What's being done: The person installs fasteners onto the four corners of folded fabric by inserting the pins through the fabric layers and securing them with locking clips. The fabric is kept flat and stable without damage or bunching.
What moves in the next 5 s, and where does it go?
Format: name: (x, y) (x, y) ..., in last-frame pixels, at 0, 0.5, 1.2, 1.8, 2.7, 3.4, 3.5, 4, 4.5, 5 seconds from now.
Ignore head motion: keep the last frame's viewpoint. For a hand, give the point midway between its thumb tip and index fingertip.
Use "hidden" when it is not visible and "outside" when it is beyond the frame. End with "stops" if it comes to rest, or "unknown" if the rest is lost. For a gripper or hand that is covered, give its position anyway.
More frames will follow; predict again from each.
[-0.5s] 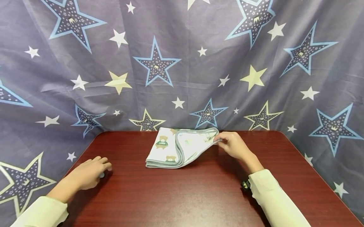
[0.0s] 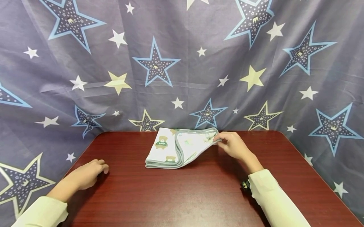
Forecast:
folded white bear-print fabric: (180, 148) (180, 148) (180, 148) (180, 148) (173, 145) (174, 147) stops
small light blue fastener clip: hidden hidden hidden hidden (197, 135) (206, 134) (206, 134) (207, 134) (209, 137) (210, 139)
left hand: (99, 173) (101, 170) (132, 150) (162, 141) (194, 135) (202, 134) (203, 134) (204, 135) (205, 137) (206, 139)

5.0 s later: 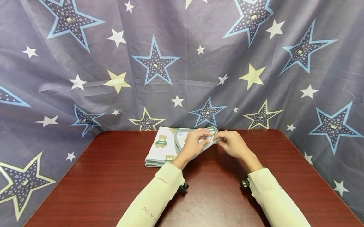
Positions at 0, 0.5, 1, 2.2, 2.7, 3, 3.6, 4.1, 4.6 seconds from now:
folded white bear-print fabric: (174, 146) (174, 145) (174, 143) (185, 145) (186, 148) (186, 148) (186, 148) (184, 148) (182, 150)
left hand: (205, 138) (203, 138) (194, 153) (194, 164) (170, 147) (155, 143) (149, 151) stops
right hand: (209, 141) (210, 142) (212, 143) (222, 166) (222, 160) (218, 155) (202, 146) (181, 136) (169, 136)

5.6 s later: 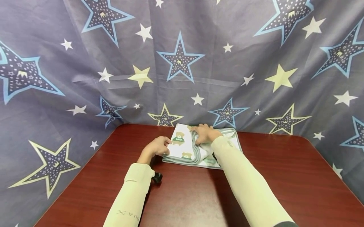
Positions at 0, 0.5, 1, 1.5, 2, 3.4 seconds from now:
right hand: (189, 135) (191, 138) (195, 136) (206, 135) (219, 141) (241, 167)

